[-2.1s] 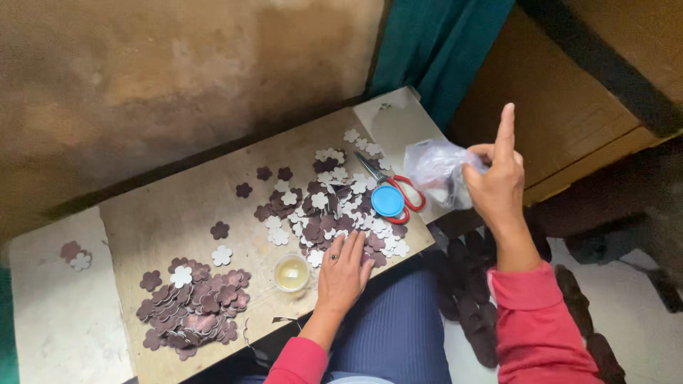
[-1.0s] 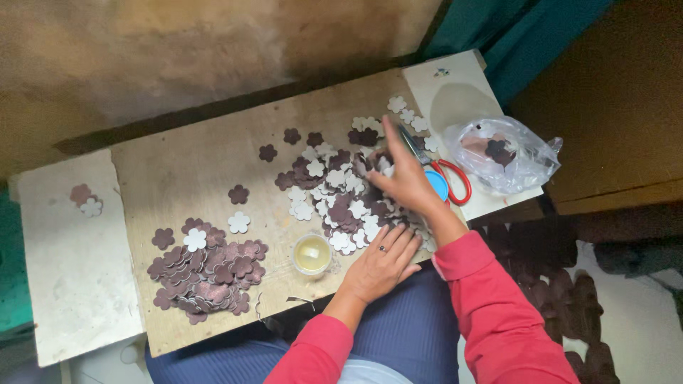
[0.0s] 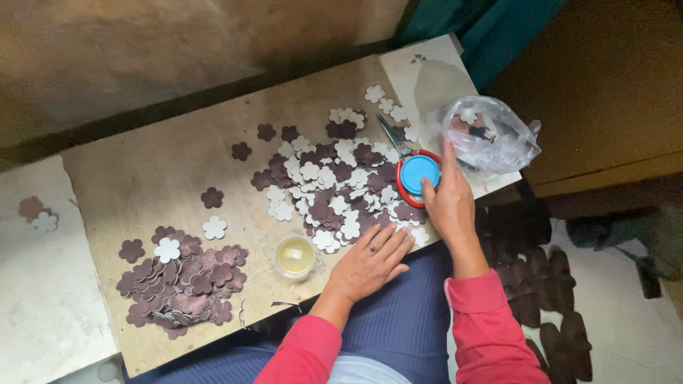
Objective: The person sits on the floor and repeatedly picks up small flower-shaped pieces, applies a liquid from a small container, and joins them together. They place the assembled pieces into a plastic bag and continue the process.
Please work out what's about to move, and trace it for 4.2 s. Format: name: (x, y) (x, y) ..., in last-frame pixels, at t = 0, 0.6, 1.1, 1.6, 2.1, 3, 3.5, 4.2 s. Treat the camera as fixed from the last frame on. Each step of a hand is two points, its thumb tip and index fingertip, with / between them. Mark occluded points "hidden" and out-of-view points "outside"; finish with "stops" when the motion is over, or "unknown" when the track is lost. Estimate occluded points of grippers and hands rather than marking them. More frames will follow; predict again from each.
red-handled scissors: (409, 160) (422, 156) (437, 143) (446, 148) stops
round blue lid: (419, 174) (440, 167) (452, 161) (445, 162) stops
left hand: (409, 267)/(412, 234) (403, 259)/(396, 224) (401, 257)/(393, 224) (404, 259)/(397, 225) (407, 258)/(399, 224) (406, 254)/(396, 236) (419, 290)/(398, 283) (374, 320)/(348, 320)
right hand: (422, 179)/(449, 135) (426, 189)/(499, 141) (440, 183)/(504, 130) (402, 157)/(436, 111) (327, 124)/(353, 66) (416, 216)/(448, 161) (377, 202)/(400, 152) (372, 151)/(393, 99)

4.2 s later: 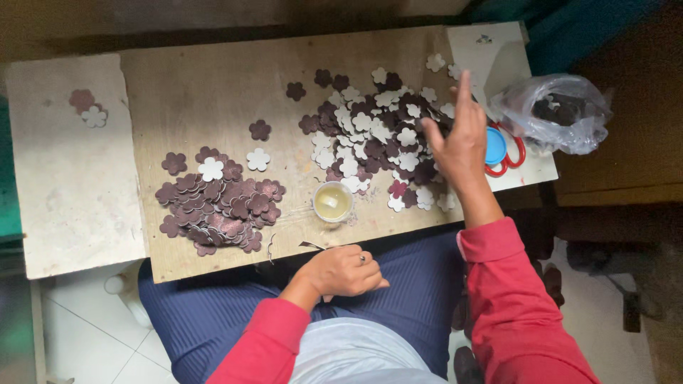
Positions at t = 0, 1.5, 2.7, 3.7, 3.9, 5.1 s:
small clear cup of glue: (332, 203) (332, 203) (332, 203) (332, 203) (332, 203) (353, 204)
pile of brown and white flower cutouts: (376, 137) (403, 137) (408, 139) (413, 141) stops
left hand: (388, 283)/(363, 278) (343, 263)/(354, 251) (342, 258)/(354, 248) (340, 239)/(359, 230) (342, 289)/(323, 285) (241, 239)/(239, 231)
right hand: (422, 120)/(463, 67) (450, 121)/(487, 82) (452, 128)/(483, 86) (382, 197)/(389, 171) (383, 193)/(395, 167) (349, 225)/(390, 177)

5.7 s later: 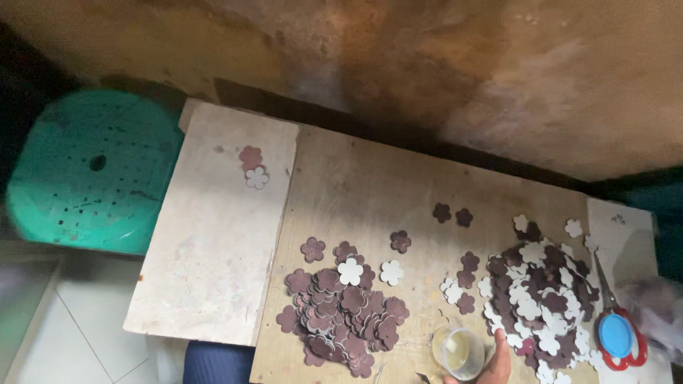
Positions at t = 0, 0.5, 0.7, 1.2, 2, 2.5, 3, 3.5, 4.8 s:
left hand: (183, 356)/(165, 354) (141, 361)/(121, 355) (149, 356)/(126, 349) (154, 349)/(126, 342) outside/(356, 369) outside outside outside outside
right hand: (449, 366)/(509, 333) (470, 381)/(526, 343) (470, 378)/(524, 341) (451, 383)/(511, 350) (421, 369)/(466, 355) outside/(374, 382) outside outside outside

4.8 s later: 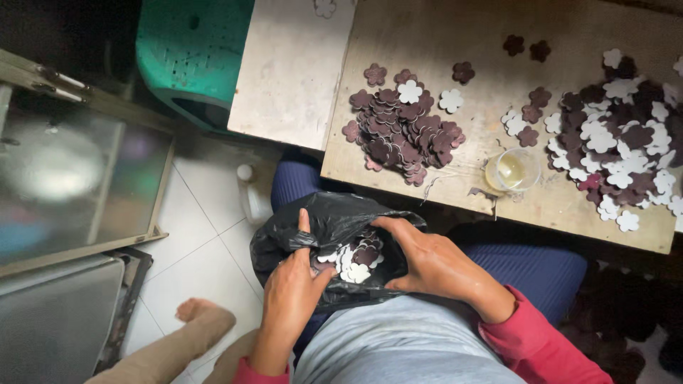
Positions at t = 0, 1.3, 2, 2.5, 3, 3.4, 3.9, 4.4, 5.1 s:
black plastic bag: (336, 247) (336, 237) (333, 235) (332, 237) (323, 243) (324, 239) (323, 236) (324, 240) (341, 272)
small stack of joined flower cutouts: (355, 271) (350, 267) (355, 268) (352, 265) (354, 265) (348, 256) (365, 242) (362, 247) hidden
left hand: (335, 267)/(297, 206) (348, 285)/(299, 216) (354, 272)/(338, 229) (353, 275)/(332, 229) (348, 272)/(329, 231) (337, 261)/(320, 227) (326, 256)/(309, 226) (326, 256)/(312, 224) outside/(267, 258)
right hand: (390, 289)/(374, 216) (365, 272)/(369, 245) (378, 266)/(388, 249) (363, 275)/(364, 225) (358, 272)/(357, 226) (367, 267)/(371, 208) (378, 246)/(385, 206) (375, 251)/(383, 204) (402, 300)/(428, 232)

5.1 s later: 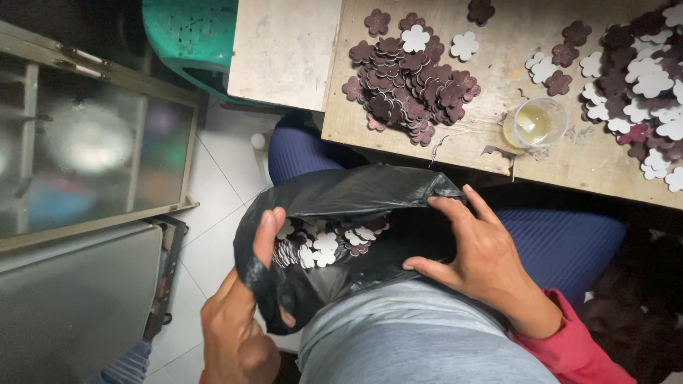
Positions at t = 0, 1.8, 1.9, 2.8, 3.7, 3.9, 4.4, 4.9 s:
black plastic bag: (347, 237) outside outside (281, 8) stops
left hand: (240, 343)/(260, 220) (156, 12)/outside (164, 11)/outside unknown
right hand: (407, 265)/(435, 195) (538, 197)/(548, 176) (540, 196)/(556, 174) (532, 207)/(535, 175) (512, 201)/(504, 179) (529, 181)/(526, 160) (520, 157)/(535, 132) (542, 142)/(531, 130)

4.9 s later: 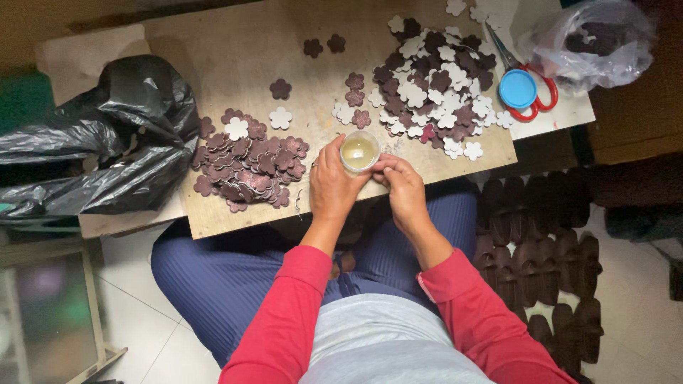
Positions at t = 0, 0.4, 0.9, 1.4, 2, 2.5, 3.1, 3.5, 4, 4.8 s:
small clear cup of glue: (360, 151) (359, 152) (359, 153) (359, 151) (364, 156) (368, 159) (379, 161) (388, 159) (384, 160) (365, 160)
pile of brown and white flower cutouts: (435, 87) (435, 87) (435, 87) (435, 87) (434, 85) (417, 75) stops
white-backed flower cutout: (280, 117) (280, 117) (280, 117) (280, 117) (280, 117) (280, 117) (276, 118) (283, 123) (292, 130) (292, 130)
brown flower cutout: (280, 89) (280, 89) (280, 89) (280, 89) (280, 89) (280, 89) (280, 89) (280, 89) (298, 93) (320, 77)
left hand: (372, 166)/(341, 133) (376, 166)/(341, 135) (376, 167)/(342, 136) (376, 167)/(340, 134) (377, 175)/(343, 126) (382, 175)/(342, 128) (401, 179)/(354, 131) (409, 180)/(363, 133) (407, 180)/(366, 146) (326, 162)/(286, 140)
right hand: (383, 160)/(370, 154) (390, 161)/(379, 154) (387, 166)/(377, 146) (404, 162)/(391, 145) (415, 132)/(463, 94) (406, 116)/(415, 75) (287, 125)/(234, 78) (295, 131)/(256, 93) (307, 105)/(263, 57) (499, 94)/(552, 48)

